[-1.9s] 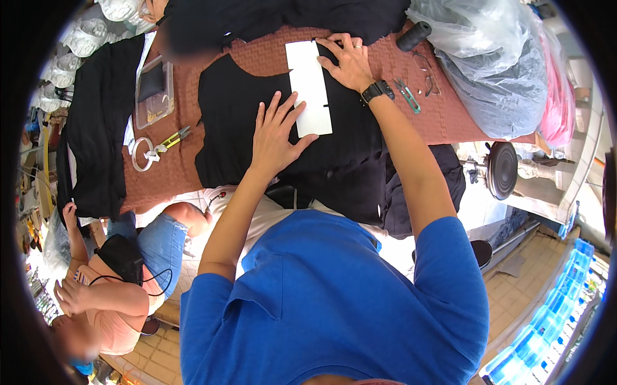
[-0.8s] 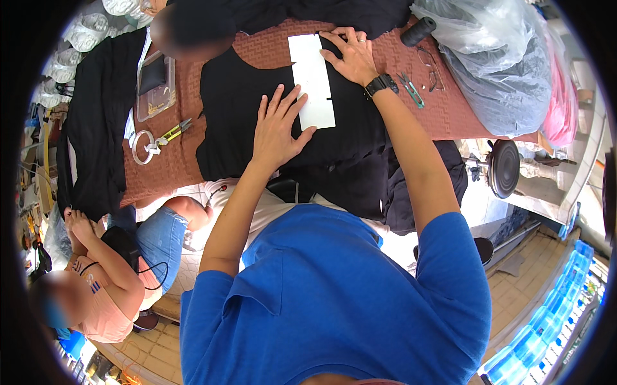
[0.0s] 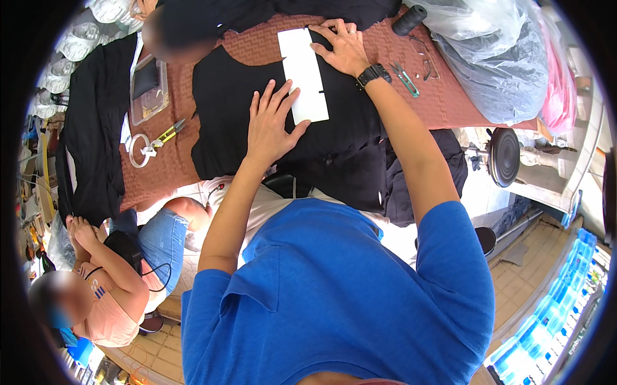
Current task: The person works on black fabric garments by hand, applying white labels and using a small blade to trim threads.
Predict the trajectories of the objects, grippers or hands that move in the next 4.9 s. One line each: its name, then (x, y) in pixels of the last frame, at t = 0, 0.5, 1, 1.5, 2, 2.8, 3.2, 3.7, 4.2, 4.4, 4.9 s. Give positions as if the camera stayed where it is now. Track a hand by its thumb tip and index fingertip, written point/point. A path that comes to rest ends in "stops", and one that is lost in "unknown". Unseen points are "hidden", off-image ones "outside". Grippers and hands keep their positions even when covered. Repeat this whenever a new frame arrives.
white notched paper template: (303, 75) (304, 75) (305, 74) (308, 63) (308, 72) (303, 74) stops
black sleeveless top: (285, 114) (286, 113) (279, 114) (272, 102) (283, 106) (282, 115) (288, 119) stops
left hand: (305, 121)/(299, 90) (306, 114)/(302, 90) (317, 113)/(312, 87) (322, 110)/(317, 85) (318, 113)/(314, 85) (315, 114)/(307, 88) stops
right hand: (313, 46)/(312, 28) (313, 46)/(313, 28) (313, 39)/(315, 20) (149, 103)/(150, 103) (150, 109)/(148, 104) (325, 75)/(321, 70) (331, 84)/(329, 78) (335, 86)/(333, 77) (331, 88)/(331, 76) (328, 90)/(325, 78) (331, 86)/(328, 69)

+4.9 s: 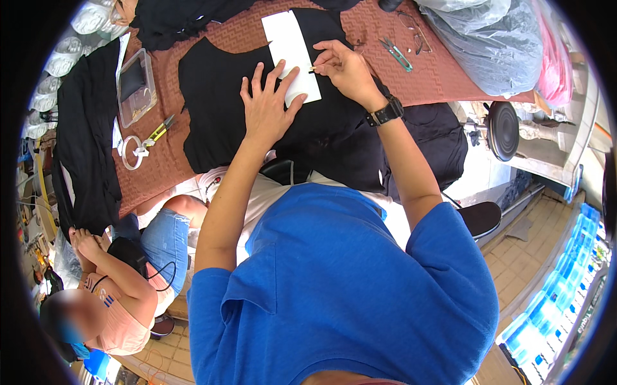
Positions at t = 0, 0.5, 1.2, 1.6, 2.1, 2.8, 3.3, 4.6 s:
black sleeveless top: (280, 104) (280, 103) (279, 102) (279, 103) (279, 100) (272, 97) (270, 93) (275, 99)
left hand: (304, 96)/(297, 70) (305, 96)/(302, 71) (305, 96)/(309, 75) (305, 95)/(308, 74) (307, 96)/(308, 75) (311, 95)/(310, 74) (313, 94)/(315, 72) (308, 94)/(309, 73)
right hand: (321, 66)/(317, 49) (316, 65)/(317, 50) (319, 66)/(317, 53) (321, 68)/(318, 55) (320, 68)/(319, 55) (300, 57)/(303, 45) (152, 86)/(149, 81) (317, 61)/(317, 58)

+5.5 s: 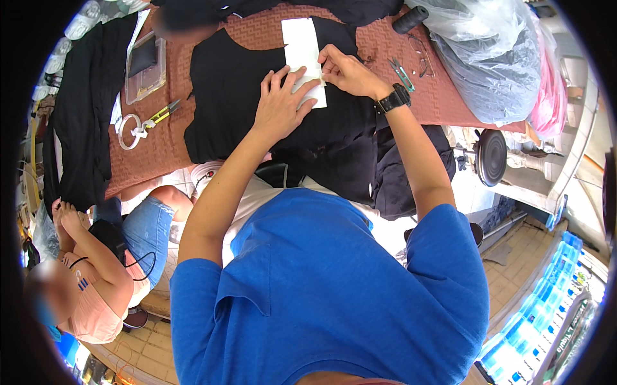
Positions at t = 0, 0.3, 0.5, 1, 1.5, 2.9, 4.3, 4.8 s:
white notched paper template: (304, 63) (304, 63) (304, 63) (304, 63) (304, 62) (304, 62) (390, 48) (389, 49)
black sleeveless top: (281, 102) (282, 102) (282, 103) (282, 103) (283, 103) (284, 101) (302, 92) (306, 90)
right hand: (324, 76)/(322, 62) (323, 75)/(321, 61) (324, 74)/(320, 61) (324, 74)/(319, 60) (323, 75)/(317, 59) (334, 87)/(330, 72) (319, 101)/(320, 88) (325, 103)/(322, 87)

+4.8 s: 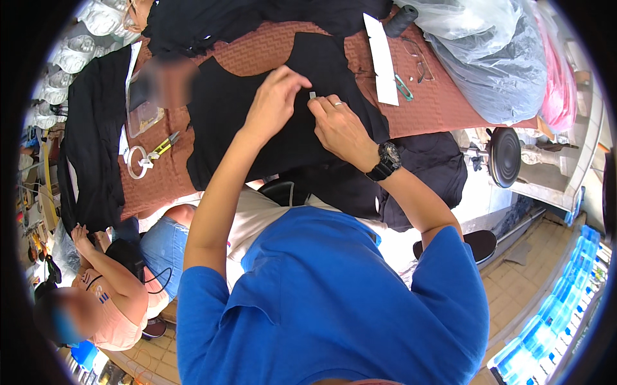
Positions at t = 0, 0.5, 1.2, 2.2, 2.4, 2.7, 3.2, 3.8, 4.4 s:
black sleeveless top: (287, 120) (284, 116) (282, 116) (257, 150) (257, 150) (257, 150) (278, 129) (283, 124) (282, 125)
small strip of whitish tape: (312, 95) (313, 97) hidden (305, 109) (305, 109) (305, 109) (305, 109) (313, 102) (314, 99)
threaded sewing needle: hidden hidden hidden hidden (323, 155) (328, 169) (338, 136) (345, 111) (310, 85)
left hand: (296, 85)/(306, 81) (299, 102)/(312, 96) (320, 124)/(318, 100) (298, 91)/(299, 72) (330, 165)/(337, 120) (320, 191)/(326, 192) (297, 117)/(296, 111) (314, 100)/(311, 98) (317, 116)/(319, 102)
right hand: (319, 122)/(314, 107) (306, 151)/(308, 122) (377, 61)/(376, 46) (415, 20)/(415, 20) (338, 152)/(342, 146) (362, 163)/(355, 164) (384, 122)/(379, 115) (353, 112)/(349, 108) (320, 85)/(320, 81)

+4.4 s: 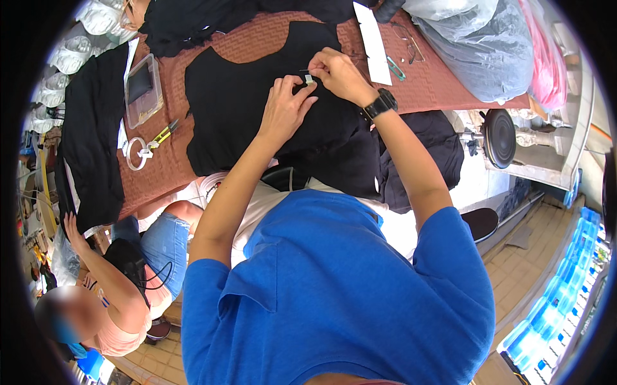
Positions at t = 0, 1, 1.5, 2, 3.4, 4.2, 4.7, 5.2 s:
black sleeveless top: (280, 108) (275, 105) (276, 107) (277, 106) (255, 46) (262, 98) (262, 108) (259, 109)
small gold metal tag: (311, 83) (311, 86) (308, 85) (306, 83) (211, 3) (270, 70) (245, 89) (244, 90)
small strip of whitish tape: (309, 80) (308, 82) (310, 84) (306, 83) (210, 2) (268, 69) (242, 88) (241, 91)
left hand: (313, 99)/(314, 85) (306, 100)/(309, 88) (311, 101)/(310, 87) (280, 64)/(272, 49) (195, 16)/(197, 6) (238, 64)/(253, 23) (246, 90)/(226, 51) (240, 92)/(221, 54)
right hand: (314, 70)/(314, 67) (310, 77)/(310, 74) (310, 80)/(312, 77) (456, 91)/(462, 82) outside (277, 65)/(265, 62) (276, 92)/(261, 85) (275, 103)/(258, 95)

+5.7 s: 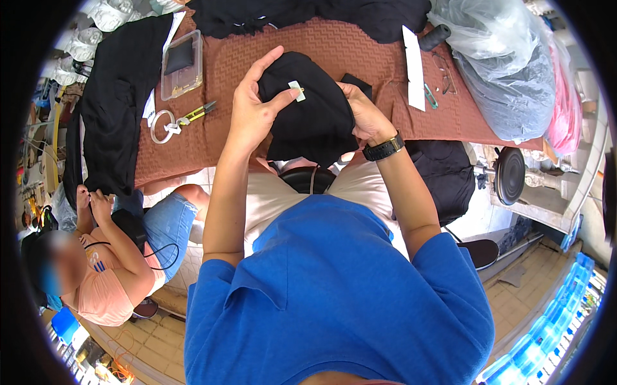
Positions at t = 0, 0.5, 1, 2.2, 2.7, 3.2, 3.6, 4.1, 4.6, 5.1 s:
black sleeveless top: (308, 111) (311, 114) (310, 114) (309, 125) (316, 115) (308, 119) stops
right hand: (324, 100)/(309, 87) (325, 104)/(310, 90) (324, 105)/(309, 92) (320, 97)/(319, 82) (456, 81)/(454, 65) (331, 96)/(326, 88) (327, 97)/(319, 89) (324, 98)/(318, 90) (323, 97)/(319, 92) (325, 91)/(321, 81)

